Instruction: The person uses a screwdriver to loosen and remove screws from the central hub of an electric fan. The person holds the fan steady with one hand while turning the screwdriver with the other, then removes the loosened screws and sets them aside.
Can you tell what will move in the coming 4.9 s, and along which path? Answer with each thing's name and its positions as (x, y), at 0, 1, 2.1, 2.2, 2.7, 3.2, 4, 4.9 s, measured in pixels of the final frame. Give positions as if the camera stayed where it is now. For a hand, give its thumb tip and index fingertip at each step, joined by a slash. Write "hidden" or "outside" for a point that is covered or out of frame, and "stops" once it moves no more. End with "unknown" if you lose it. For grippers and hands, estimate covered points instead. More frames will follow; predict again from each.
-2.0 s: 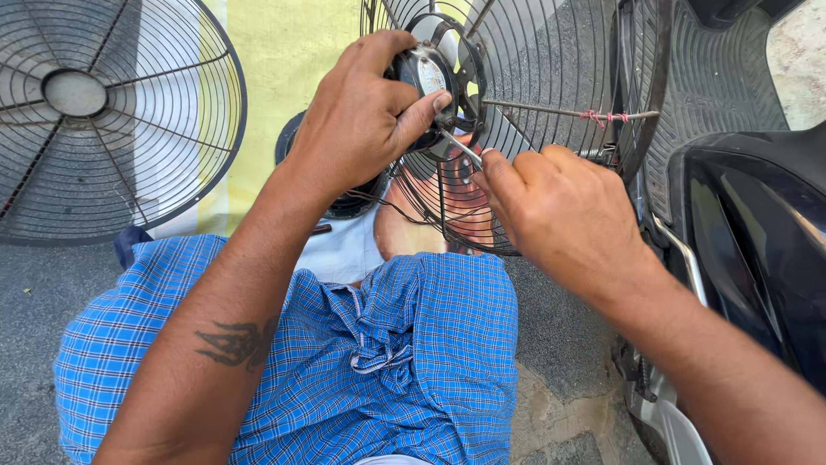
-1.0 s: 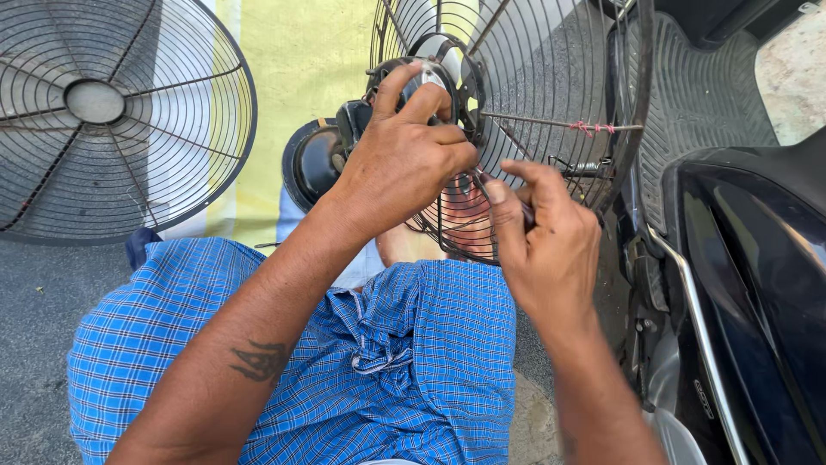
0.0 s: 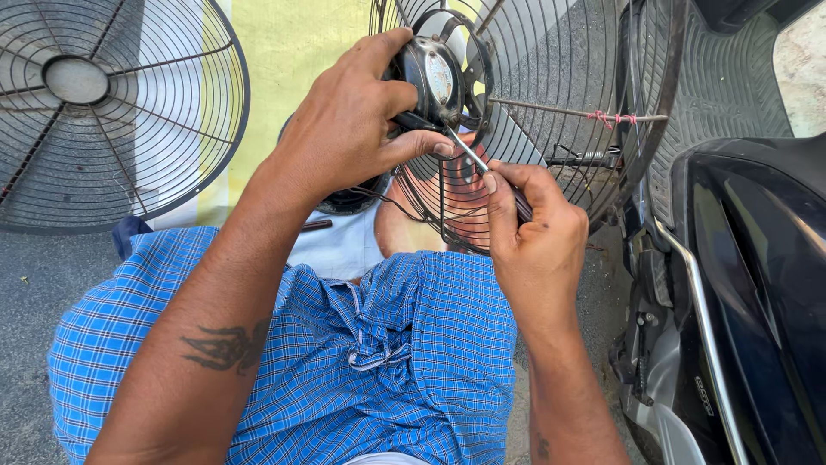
large dark-handled screwdriver: (492, 174) (484, 157) (500, 163) (498, 162) (493, 162) (491, 161) (498, 164) (501, 167)
left hand: (443, 157)/(392, 122) (423, 151)/(401, 102) (463, 159)/(472, 129) (435, 152)/(457, 97) (408, 124)/(419, 101) (415, 141)/(429, 100) (446, 146)/(459, 120) (435, 144)/(446, 119)
right hand: (492, 177)/(497, 167) (520, 195)/(494, 164) (504, 160)/(511, 157) (507, 165)/(511, 160) (501, 177)/(507, 164) (505, 189)/(495, 169) (519, 171)/(524, 168) (511, 185)/(513, 164)

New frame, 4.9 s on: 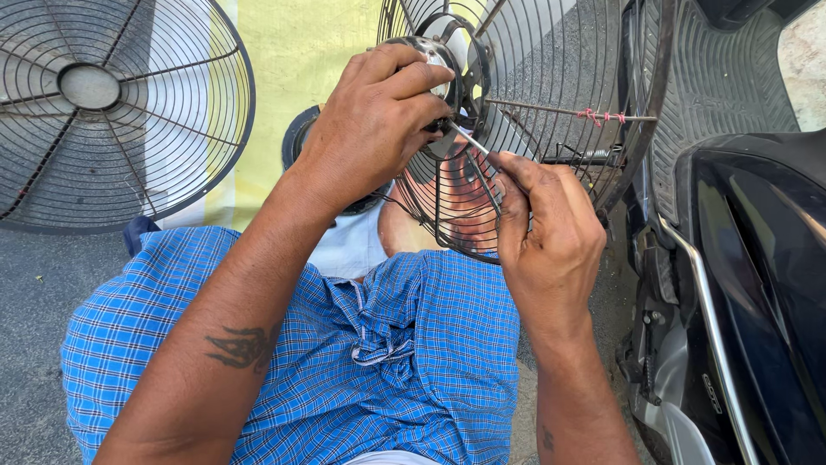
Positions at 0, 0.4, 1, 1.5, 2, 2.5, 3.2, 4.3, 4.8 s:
black electric table fan: (474, 99) (472, 100) (473, 96) (474, 96) (474, 97) (471, 96) (467, 90) (467, 94) (489, 91)
left hand: (431, 139)/(440, 113) (431, 140)/(442, 115) (441, 136)/(442, 117) (439, 136)/(443, 117) (425, 136)/(438, 111) (438, 146)/(447, 106) (452, 145)/(456, 127) (446, 146)/(456, 140) (463, 160)/(475, 147)
right hand: (506, 176)/(506, 156) (505, 182)/(503, 160) (488, 195)/(481, 163) (500, 167)/(507, 159) (492, 180)/(495, 165) (493, 163)/(507, 142) (491, 169)/(492, 152) (502, 166)/(505, 162) (478, 190)/(490, 173)

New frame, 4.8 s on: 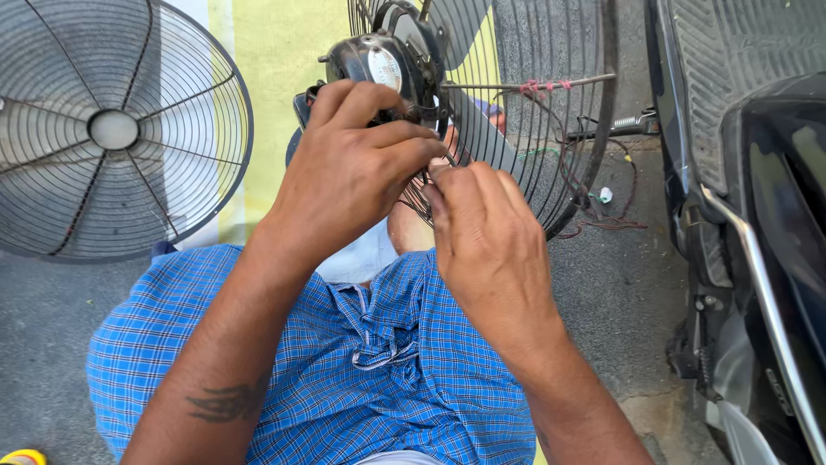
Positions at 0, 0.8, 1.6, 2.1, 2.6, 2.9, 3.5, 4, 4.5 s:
black electric table fan: (436, 88) (429, 95) (425, 93) (426, 95) (421, 94) (425, 93) (426, 93) (425, 92) (418, 95)
left hand: (421, 164)/(432, 148) (384, 150)/(381, 126) (378, 145)/(377, 126) (377, 146)/(376, 128) (379, 147)/(372, 129) (379, 149)/(374, 130) (380, 147)/(374, 129) (388, 150)/(374, 129) (391, 146)/(363, 128)
right hand: (432, 196)/(441, 177) (472, 179)/(480, 177) (469, 185)/(480, 176) (449, 196)/(460, 183) (469, 174)/(471, 178) (474, 173)/(475, 175) (472, 175)/(474, 179) (473, 177)/(476, 177) (453, 191)/(464, 193)

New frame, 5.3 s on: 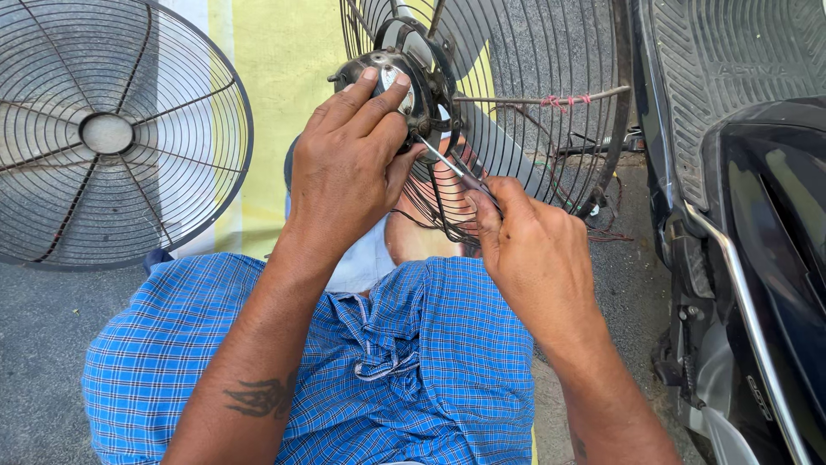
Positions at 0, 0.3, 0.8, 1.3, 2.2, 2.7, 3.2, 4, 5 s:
black electric table fan: (443, 99) (448, 98) (460, 105) (460, 106) (460, 114) (460, 114) (460, 114) (460, 114) (467, 116)
large dark-handled screwdriver: (469, 181) (467, 191) (483, 207) (477, 201) (414, 366) (407, 379) (401, 392) (403, 376) (489, 205)
left hand: (419, 152)/(393, 137) (420, 155)/(391, 137) (429, 159)/(394, 141) (421, 154)/(399, 125) (454, 336)/(442, 279) (463, 341)/(456, 310) (466, 335)/(462, 308) (461, 298)/(433, 290) (426, 170)/(402, 132)
right hand: (475, 202)/(488, 189) (472, 213)/(484, 196) (475, 221)/(495, 205) (478, 209)/(481, 201) (425, 340)/(423, 294) (409, 347)/(396, 291) (420, 356)/(401, 320) (411, 351)/(396, 338) (493, 199)/(502, 199)

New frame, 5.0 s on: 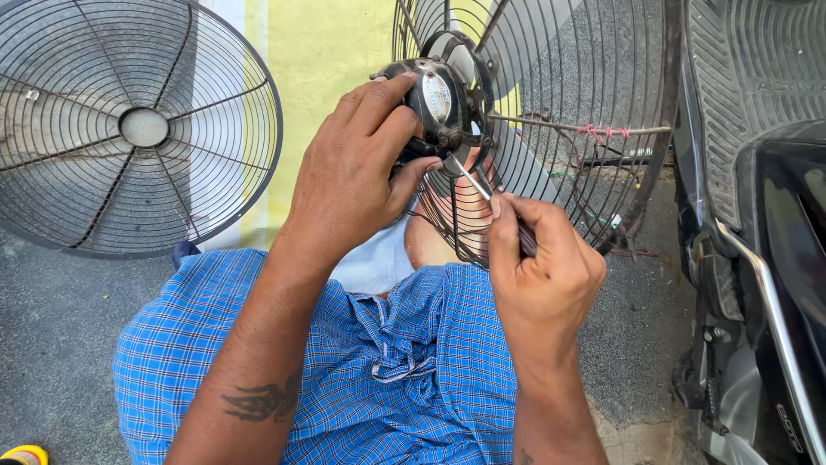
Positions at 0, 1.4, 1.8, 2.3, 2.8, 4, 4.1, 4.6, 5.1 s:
large dark-handled screwdriver: (496, 207) (487, 186) (485, 188) (491, 195) (489, 194) (484, 183) (482, 181) (480, 177) (480, 172)
left hand: (433, 168)/(411, 128) (441, 166)/(428, 133) stops
right hand: (500, 202)/(509, 202) (484, 187)/(495, 196) (478, 196)/(495, 190) (489, 211)/(495, 190) (484, 211)/(492, 193) (475, 191)/(489, 188) (473, 189)/(485, 182) (476, 195)/(493, 182) (502, 187)/(507, 174)

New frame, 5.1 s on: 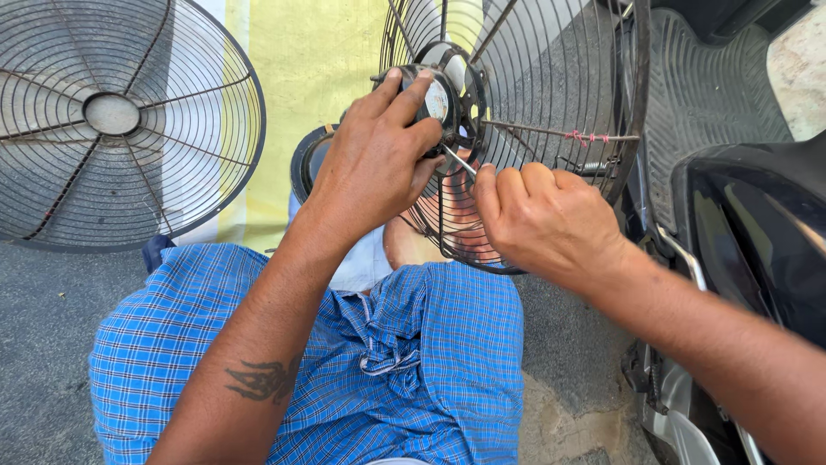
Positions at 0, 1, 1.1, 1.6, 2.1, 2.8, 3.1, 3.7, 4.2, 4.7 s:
black electric table fan: (471, 120) (484, 125) (484, 125) (490, 128) (489, 129) (492, 128) (484, 128) (474, 120) stops
large dark-handled screwdriver: (478, 176) (496, 238) (498, 224) (498, 207) (495, 204) (497, 194) (495, 191) (494, 169) (492, 168) (489, 164)
left hand: (434, 166)/(428, 137) (469, 214)/(485, 193) (463, 203)/(483, 173) (423, 146)/(437, 114) (432, 136)/(454, 107) (438, 130)/(460, 64) (434, 133)/(443, 64) (444, 157)/(433, 111) (442, 154)/(439, 122) (442, 154)/(439, 123)
right hand: (497, 190)/(502, 179) (491, 256)/(488, 237) (511, 255)/(496, 239) (516, 247)/(509, 234) (507, 243)/(502, 232) (513, 216)/(510, 209) (497, 205)/(508, 191) (494, 174)/(507, 166) (493, 179)/(502, 166) (503, 185)/(497, 167)

